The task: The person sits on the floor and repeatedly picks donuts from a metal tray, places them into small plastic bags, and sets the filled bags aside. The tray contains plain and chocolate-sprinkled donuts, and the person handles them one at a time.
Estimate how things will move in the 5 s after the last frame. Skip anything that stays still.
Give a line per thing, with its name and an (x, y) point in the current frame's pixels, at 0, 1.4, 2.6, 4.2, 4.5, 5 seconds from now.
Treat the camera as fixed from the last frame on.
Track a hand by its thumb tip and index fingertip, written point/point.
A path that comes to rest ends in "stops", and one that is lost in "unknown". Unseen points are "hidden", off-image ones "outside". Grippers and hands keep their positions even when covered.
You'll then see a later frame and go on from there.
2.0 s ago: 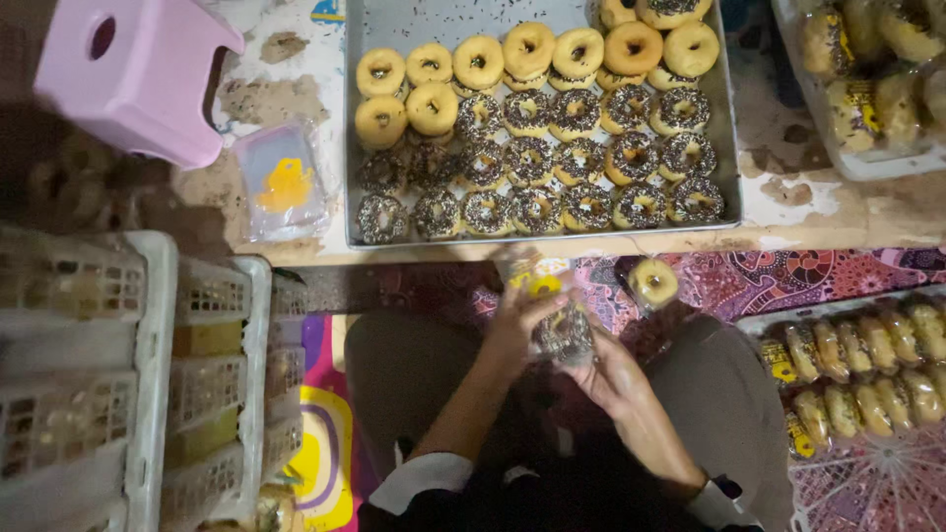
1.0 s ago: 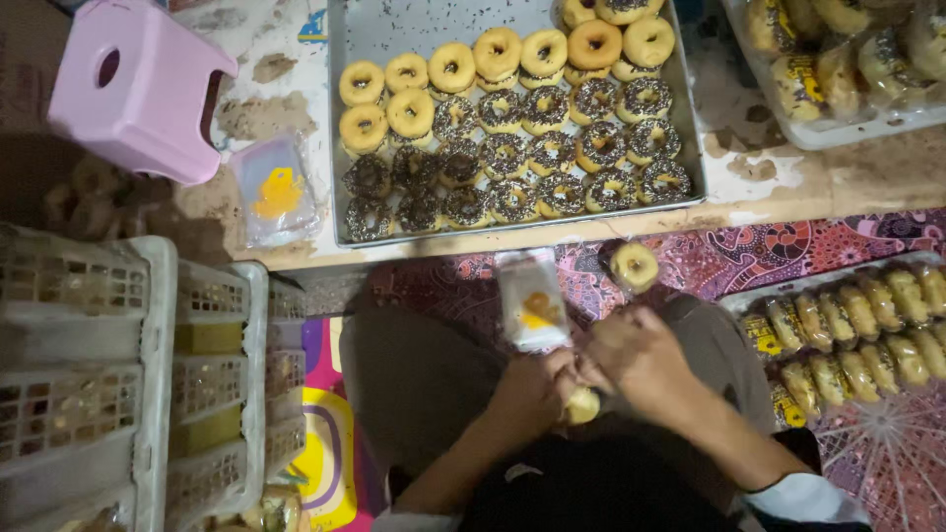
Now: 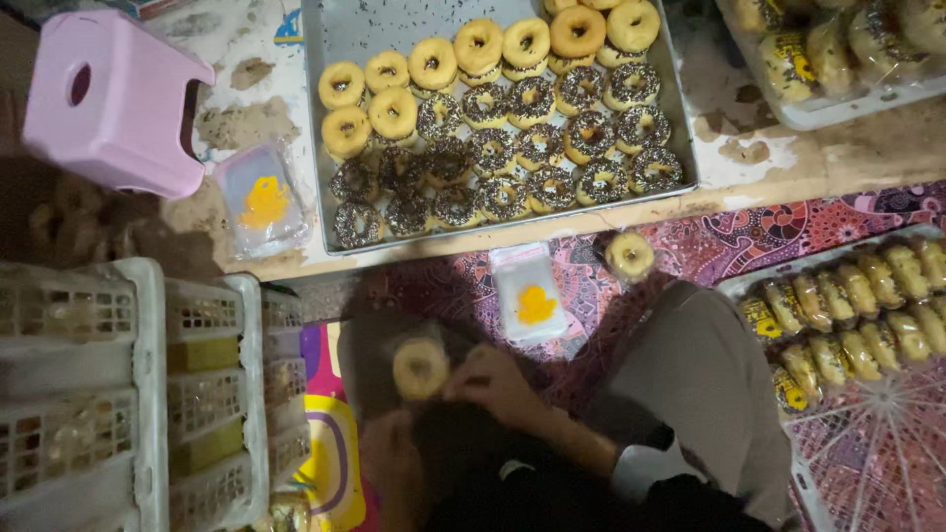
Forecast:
bagged donut: (630, 254) (600, 275) (837, 447) stops
chocolate-sprinkled donut: (420, 368) (593, 271) (868, 445) stops
clear plastic bag with yellow logo: (420, 364) (593, 270) (869, 445) stops
chocolate-sprinkled donut: (392, 112) (392, 112) (392, 112) (392, 112) (400, 111) (541, 315)
clear plastic bag with yellow logo: (528, 293) (528, 293) (528, 293) (358, 311) (397, 269) (510, 260)
left hand: (406, 417)/(404, 415) (578, 272)/(578, 270) (494, 338)/(494, 319) (331, 290)/(355, 276) (368, 253)/(390, 242) (513, 270)/(522, 238)
right hand: (454, 394)/(455, 388) (623, 246)/(631, 251) (819, 415)/(896, 410) (477, 167)/(472, 153) (418, 127)/(413, 117) (571, 308)/(550, 296)

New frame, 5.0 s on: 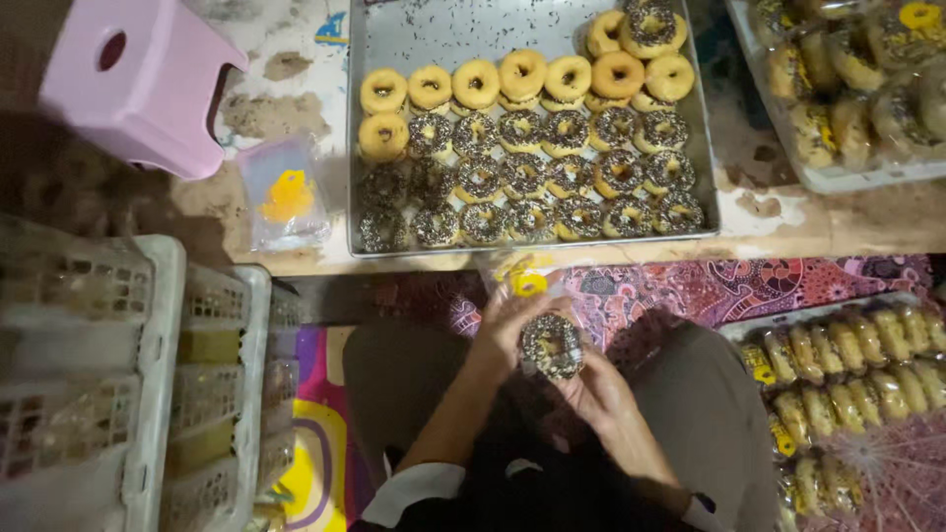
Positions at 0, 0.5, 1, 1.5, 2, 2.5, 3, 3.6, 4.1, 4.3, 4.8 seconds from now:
chocolate-sprinkled donut: (550, 344) (564, 356) (583, 503) (518, 463) (472, 404) (606, 310) stops
clear plastic bag with yellow logo: (526, 288) (556, 350) (585, 492) (518, 466) (472, 404) (606, 310) stops
chocolate-sprinkled donut: (383, 136) (383, 136) (383, 136) (383, 136) (383, 136) (383, 136) (383, 136) (380, 158) (512, 339) (545, 339) (565, 368)
clear plastic bag with yellow logo: (531, 328) (531, 328) (531, 328) (531, 328) (531, 328) (529, 337) (531, 332) (379, 283) (486, 276) (524, 292) (556, 356)
left hand: (532, 298)/(540, 268) (585, 386)/(565, 326) (580, 479)/(597, 474) (477, 425)/(485, 415) (453, 442)/(441, 418) (535, 341)/(510, 286) (539, 331)/(505, 282) (350, 286)/(371, 264) (472, 280)/(497, 266) (538, 309)/(544, 288) (576, 386)/(551, 331)
right hand: (578, 341)/(556, 327) (593, 377)/(606, 351) (629, 445)/(617, 417) (516, 420)/(499, 409) (493, 404)/(490, 378) (517, 312)/(519, 304) (516, 318)/(529, 310) (406, 157)/(385, 141) (546, 338)/(527, 331) (577, 349)/(561, 333) (598, 368)/(596, 354)

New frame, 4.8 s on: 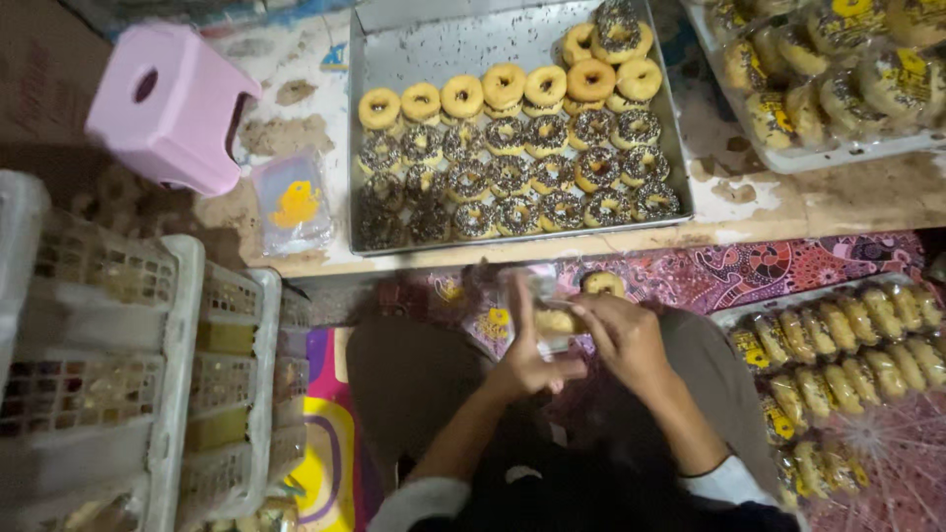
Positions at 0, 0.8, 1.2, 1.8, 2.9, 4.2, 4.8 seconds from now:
chocolate-sprinkled donut: (553, 319) (565, 433) (465, 344) (607, 283) (623, 282) stops
clear plastic bag with yellow logo: (544, 310) (565, 433) (467, 332) (607, 283) (623, 282) stops
chocolate-sprinkled donut: (622, 40) hidden hidden hidden (640, 21) (590, 329) (563, 418)
clear plastic bag with yellow logo: hidden (530, 295) (530, 295) (495, 307) (481, 169) (571, 312) (563, 413)
left hand: (563, 336)/(539, 287) (571, 398)/(591, 385) (445, 371)/(446, 371) (518, 322)/(511, 288) (463, 164)/(491, 161) (565, 311)/(574, 303) (574, 386)/(578, 379)
right hand: (583, 318)/(580, 304) (578, 439)/(574, 426) (501, 352)/(494, 352) (611, 289)/(626, 283) (602, 44)/outside (608, 309)/(602, 295) (629, 369)/(620, 338)

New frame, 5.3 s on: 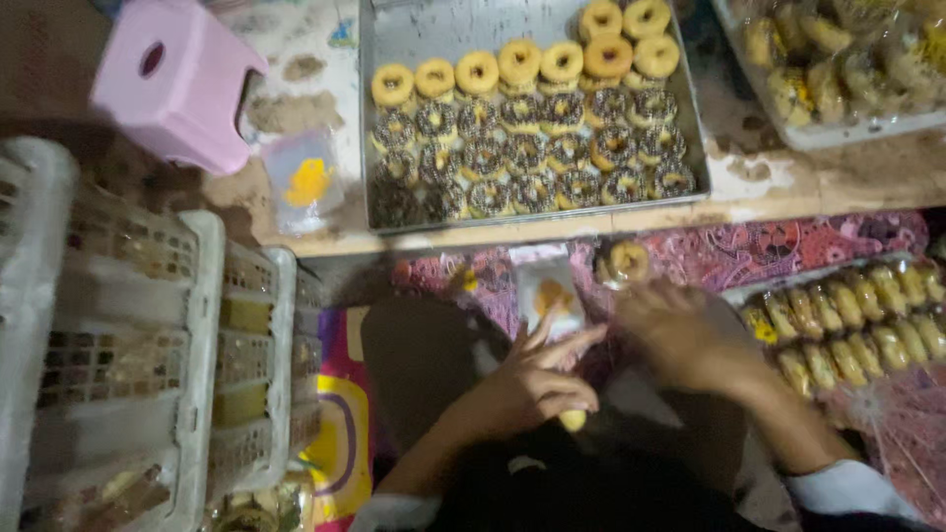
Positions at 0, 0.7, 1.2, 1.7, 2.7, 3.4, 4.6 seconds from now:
chocolate-sprinkled donut: hidden hidden (625, 262) (908, 415) hidden hidden (861, 418)
clear plastic bag with yellow logo: hidden hidden (625, 262) (908, 415) hidden hidden (861, 418)
chocolate-sprinkled donut: (625, 262) (625, 262) (621, 260) (892, 407) hidden hidden (886, 408)
clear plastic bag with yellow logo: (625, 262) (625, 262) (621, 260) (892, 407) hidden hidden (886, 408)
chocolate-sprinkled donut: (571, 415) (450, 358) (641, 236) outside hidden hidden (912, 399)
clear plastic bag with yellow logo: (571, 412) (450, 358) (641, 236) outside hidden hidden (912, 399)
chocolate-sprinkled donut: (655, 56) (655, 56) (655, 56) (655, 56) (655, 56) (655, 56) (581, 251)
clear plastic bag with yellow logo: (547, 290) (547, 290) (547, 290) (547, 290) (550, 284) (463, 243) (601, 249)
left hand: (578, 389)/(583, 381) (441, 387)/(433, 383) (619, 250)/(607, 233) (607, 368)/(619, 348) (548, 299)/(524, 246) (446, 238)/(477, 226) (590, 246)/(603, 239)
right hand: (626, 376)/(599, 331) (471, 357)/(471, 351) (620, 242)/(611, 246) (844, 434)/(934, 385) (543, 266)/(537, 256) (629, 99)/(634, 86) (616, 289)/(643, 239)

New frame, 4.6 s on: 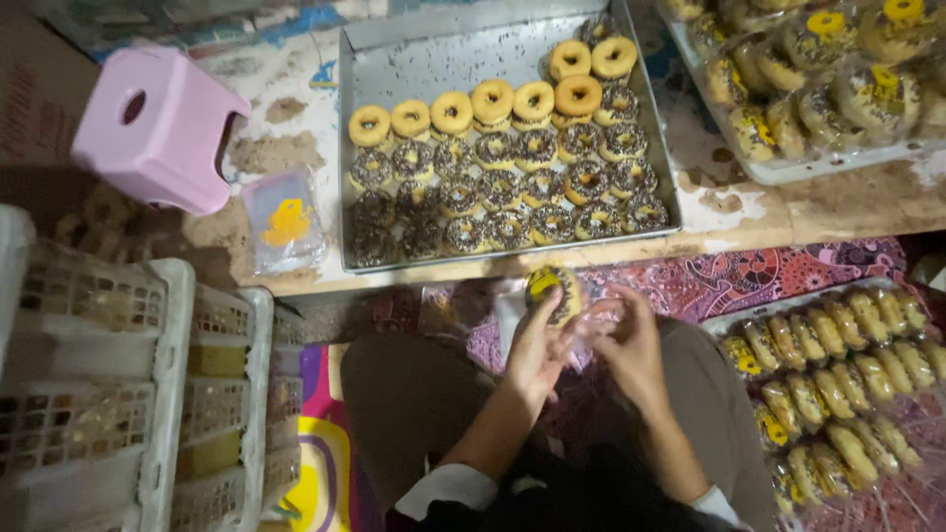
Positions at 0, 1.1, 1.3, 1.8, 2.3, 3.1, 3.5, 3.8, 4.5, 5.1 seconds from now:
chocolate-sprinkled donut: (553, 293) (556, 468) (527, 452) (416, 423) (593, 301) stops
clear plastic bag with yellow logo: (559, 300) (555, 469) (525, 455) (416, 423) (593, 301) stops
darker golden sprinkled donut: (578, 95) (578, 95) (578, 95) (578, 95) (578, 95) (578, 95) (586, 92) (637, 164) (570, 343) (584, 351)
clear plastic bag with yellow logo: (522, 325) (522, 325) (522, 325) (522, 325) (520, 326) (517, 307) (450, 236) (499, 222) (519, 280) (574, 317)
left hand: (555, 292)/(569, 285) (554, 444)/(580, 416) (478, 382)/(522, 373) (408, 448)/(404, 438) (529, 335)/(499, 281) (524, 316)/(490, 278) (430, 214)/(462, 208) (473, 204)/(507, 197) (531, 280)/(526, 254) (575, 335)/(556, 282)
right hand: (583, 334)/(607, 285) (576, 438)/(559, 414) (524, 422)/(516, 411) (446, 421)/(445, 403) (528, 307)/(529, 297) (538, 314)/(530, 304) (594, 117)/(586, 81) (629, 178)/(620, 172) (596, 341)/(588, 313) (604, 361)/(592, 329)

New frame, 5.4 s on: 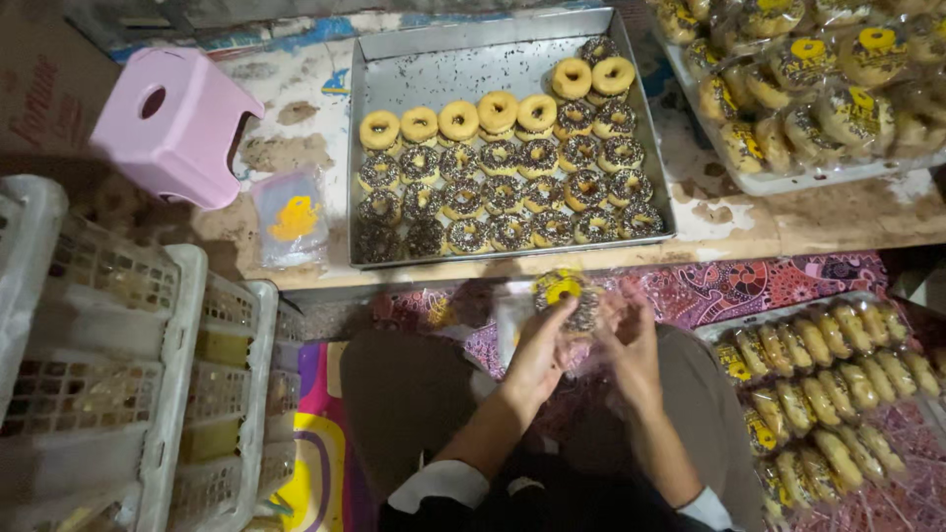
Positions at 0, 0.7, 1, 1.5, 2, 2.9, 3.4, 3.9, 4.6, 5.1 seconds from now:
darker golden sprinkled donut: (565, 303) (543, 449) (556, 466) (527, 435) (415, 406) (603, 291) stops
clear plastic bag with yellow logo: (565, 301) (548, 438) (556, 458) (527, 439) (415, 406) (603, 291) stops
chocolate-sprinkled donut: (497, 111) (497, 111) (497, 111) (497, 111) (497, 111) (497, 111) (497, 111) (497, 111) (551, 300) (563, 329)
clear plastic bag with yellow logo: (520, 322) (520, 322) (520, 322) (520, 322) (520, 322) (523, 361) (532, 346) (419, 231) (511, 228) (556, 294)
left hand: (567, 299)/(582, 296) (548, 419)/(554, 405) (551, 420)/(561, 419) (518, 397)/(538, 389) (405, 439)/(397, 434) (498, 323)/(510, 331) (528, 312)/(538, 310) (401, 207)/(423, 202) (511, 238)/(531, 221) (555, 291)/(562, 258)
right hand: (594, 336)/(622, 291) (611, 373)/(599, 351) (587, 428)/(573, 403) (525, 450)/(514, 429) (444, 416)/(446, 409) (514, 325)/(509, 323) (584, 319)/(562, 324) (521, 166)/(512, 157) (573, 302)/(558, 292) (587, 323)/(573, 301)

